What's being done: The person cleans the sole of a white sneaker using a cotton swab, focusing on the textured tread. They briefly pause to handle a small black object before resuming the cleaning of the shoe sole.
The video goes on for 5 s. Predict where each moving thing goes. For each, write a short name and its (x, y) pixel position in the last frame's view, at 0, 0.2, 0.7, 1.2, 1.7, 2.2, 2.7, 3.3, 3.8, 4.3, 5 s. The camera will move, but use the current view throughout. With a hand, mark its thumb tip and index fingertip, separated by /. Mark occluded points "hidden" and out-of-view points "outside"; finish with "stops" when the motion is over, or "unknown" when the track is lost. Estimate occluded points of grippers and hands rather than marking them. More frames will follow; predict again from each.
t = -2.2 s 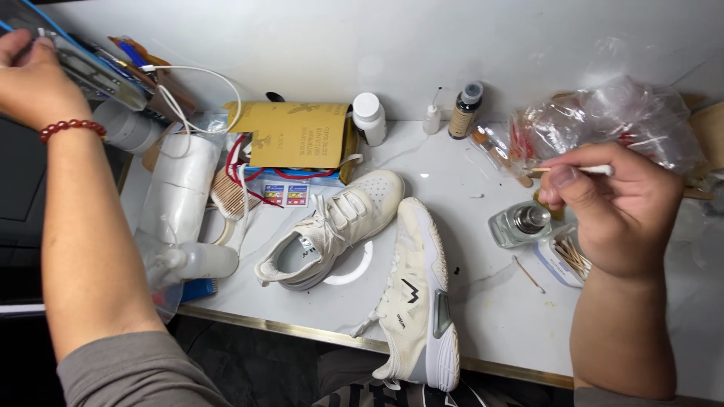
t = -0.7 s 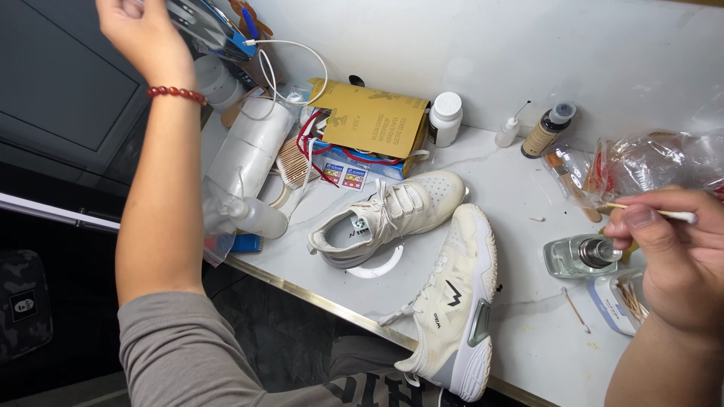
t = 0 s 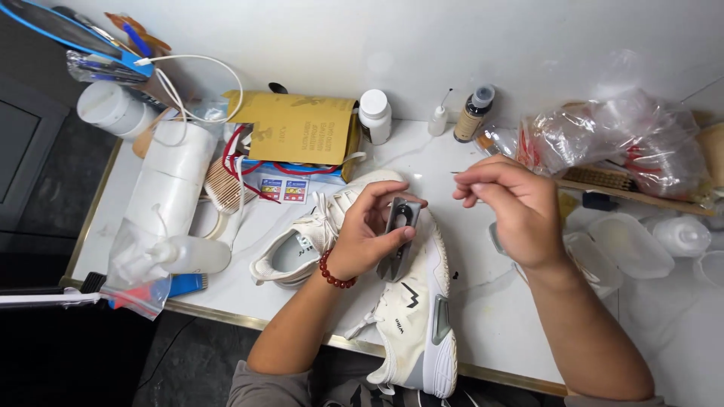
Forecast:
wooden cotton swab: (471, 175) (454, 174) (464, 177) (492, 234) hidden hidden hidden hidden hidden (440, 220) (429, 224)
black thread snips: (398, 232) (412, 235) (421, 230) (454, 240) hidden hidden hidden (456, 228) (458, 216) (392, 196) (374, 229)
silver plastic sleeve: (397, 241) (407, 245) (411, 241) (437, 244) (494, 230) (512, 272) (477, 227) (247, 108) (258, 140) (282, 152) (282, 152)
left hand: (412, 231)/(407, 186) (425, 242)/(425, 195) (425, 247)/(420, 219) (420, 242)/(412, 235) (507, 240)/(505, 167) (506, 284)/(543, 235) (506, 247)/(514, 198) (256, 105)/(262, 84) (268, 122)/(255, 158) (386, 189)/(408, 192) (419, 227)/(390, 234)
right hand: (480, 183)/(462, 179) (457, 196)/(444, 181) (466, 202)/(460, 181) (481, 243)/(480, 231) (500, 242)/(496, 234) (496, 255)/(495, 245) (510, 241)/(490, 226) (493, 246)/(486, 232) (483, 236)/(482, 220) (435, 233)/(435, 207) (431, 234)/(440, 216)

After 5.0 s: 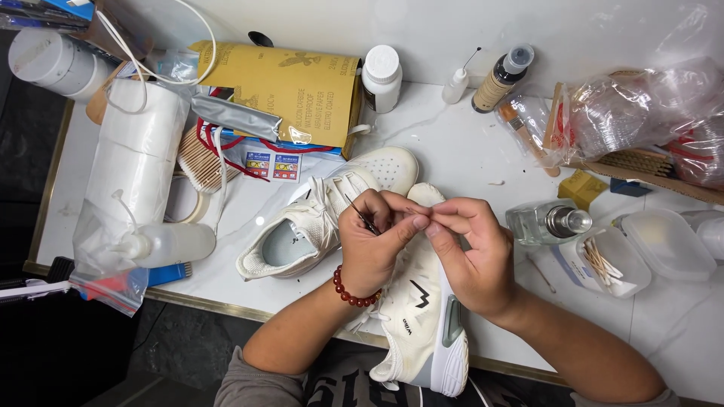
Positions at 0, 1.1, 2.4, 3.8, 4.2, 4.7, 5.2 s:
wooden cotton swab: (430, 215) (436, 245) (454, 253) (463, 250) (470, 256) (470, 255) (442, 246)
black thread snips: (365, 219) (502, 233) (474, 252) stops
left hand: (418, 218)/(384, 225) (446, 256)/(431, 233) (457, 259)/(443, 254) (454, 256)/(440, 251) (461, 262)/(448, 257) stops
right hand: (432, 228)/(442, 207) (511, 246)/(481, 226) (470, 269)/(459, 257) (492, 265)/(464, 258) (489, 262)/(461, 250) (483, 265)/(460, 246) (480, 269)/(462, 249)

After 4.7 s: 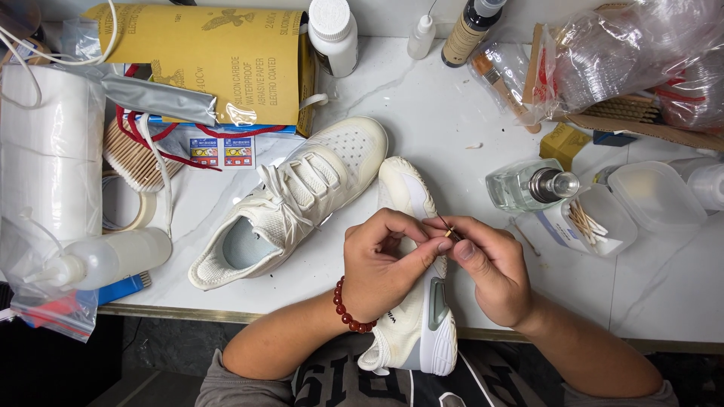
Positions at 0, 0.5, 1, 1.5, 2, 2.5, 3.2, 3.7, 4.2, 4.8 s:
wooden cotton swab: (447, 234) (416, 226) (387, 219) (390, 217) (391, 217) (393, 219) (408, 230) (424, 231) (417, 241) hidden
black thread snips: (452, 233) (451, 231) (459, 196) (515, 228) (513, 205) (518, 227) outside outside (697, 245) (697, 245)
left hand: (439, 242)/(424, 238) (439, 243)/(426, 241) (404, 219)/(382, 213) (402, 220)/(377, 213) (400, 222)/(375, 213) (400, 224)/(375, 215) (408, 221)/(386, 210) (421, 215)/(401, 206) (412, 226)/(391, 204) (430, 284)/(427, 252)
right hand: (461, 242)/(436, 221) (459, 245)/(439, 223) (479, 213)/(481, 169) (491, 244)/(501, 190) (481, 228)/(492, 180) (481, 245)/(494, 197) outside outside (635, 313)/(617, 247) (604, 290)/(484, 216)

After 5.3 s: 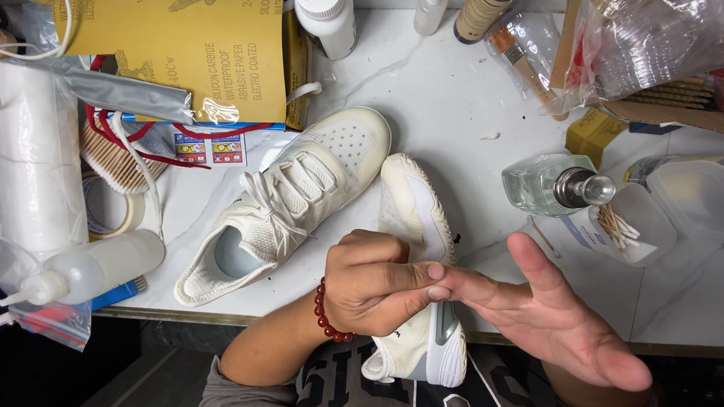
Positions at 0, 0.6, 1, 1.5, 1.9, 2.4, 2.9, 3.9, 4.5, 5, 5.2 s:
white sneaker with black logo: (422, 254) (422, 254) (422, 254) (422, 254) (422, 254) (422, 254) (422, 254) (420, 286) (388, 251) (396, 247) (403, 245)
wooden cotton swab: hidden hidden hidden (406, 269) (408, 267) (428, 272) (456, 271) (643, 203) (643, 206) (637, 201) (630, 203)
left hand: (442, 294)/(436, 271) (432, 283)/(431, 273) (355, 243)/(379, 250) (359, 235)/(435, 209) (366, 249)/(428, 219) (342, 264)/(431, 203) (401, 328)/(451, 226) (459, 255)/(420, 143) (329, 316)/(247, 142) (337, 309)/(277, 122) (338, 309)/(290, 126)
right hand: (643, 366)/(510, 240) (543, 343)/(517, 253) (591, 276)/(589, 293) (470, 270)/(490, 256) (523, 259)/(490, 228) (435, 286)/(451, 270) (458, 286)/(467, 279) (644, 198)/(651, 195) (635, 199)/(649, 200) (626, 198)/(637, 199) (621, 200)/(632, 196)

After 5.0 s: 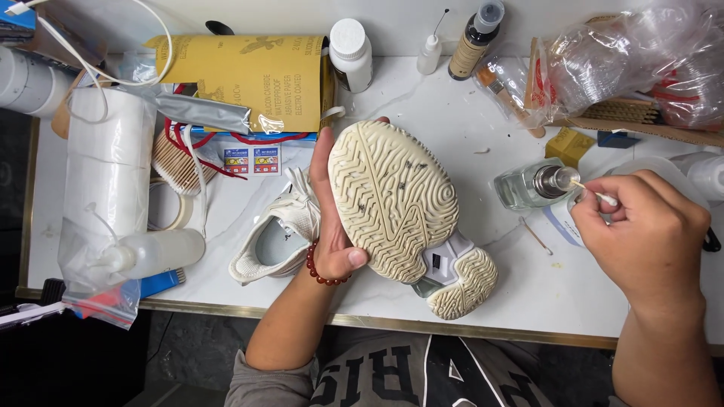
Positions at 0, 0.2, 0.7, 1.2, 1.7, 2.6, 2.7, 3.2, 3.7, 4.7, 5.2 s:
white sneaker with black logo: (407, 220) (412, 222) (417, 254) (456, 265) (475, 278) (456, 258) (456, 257) (457, 250) (458, 257) (446, 263) (444, 260)
wooden cotton swab: (595, 192) (589, 194) (598, 183) (632, 203) (519, 284) (482, 290) (479, 289) (474, 291) (473, 290) (453, 284) (451, 279)
left hand: (364, 254)/(321, 130) (364, 259)/(329, 135) (349, 243)/(372, 142) (403, 226)/(431, 157) (446, 276)/(463, 182) (430, 235)/(462, 186) (431, 236)/(460, 186) (434, 235)/(461, 184) (434, 237)/(462, 190) (423, 241)/(460, 196) (431, 236)/(455, 195)
right hand: (587, 191)/(594, 190) (583, 192)/(589, 188) (592, 181)/(597, 175) (625, 206)/(619, 201) (512, 286)/(513, 269) (469, 290)/(475, 270) (466, 294)/(473, 270) (463, 300)/(468, 275) (457, 294)/(469, 276) (463, 292)/(458, 276) (457, 290)/(456, 274)

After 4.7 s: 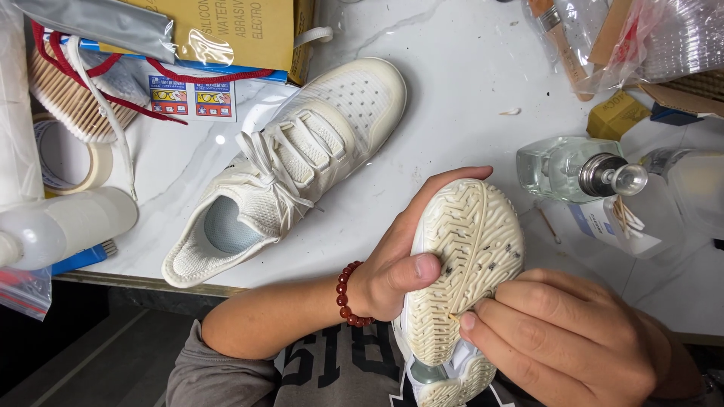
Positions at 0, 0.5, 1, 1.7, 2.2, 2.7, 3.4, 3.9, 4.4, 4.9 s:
white sneaker with black logo: (456, 288) (453, 284) (458, 286) (442, 284) (441, 285) (437, 283) (435, 283) (436, 283) (440, 286) (440, 287)
wooden cotton swab: (462, 318) (458, 308) (473, 302) (476, 312) (479, 319) (473, 311) (470, 312) (469, 314) (473, 317) (454, 310)
left hand: (431, 264)/(479, 178) (444, 258)/(472, 176) (466, 253)/(477, 171) (436, 248)/(469, 171) (440, 242)/(460, 167) (442, 236)/(459, 169) (442, 232)/(457, 169) (446, 232)/(459, 168) (446, 237)/(458, 166) (448, 230)/(460, 167)
right hand: (473, 329)/(472, 312) (464, 322)/(467, 304) (497, 342)/(485, 299) (448, 304)/(454, 296) (453, 296)/(465, 287) (447, 298)/(459, 286) (448, 294)/(458, 282) (443, 303)/(454, 291) stops

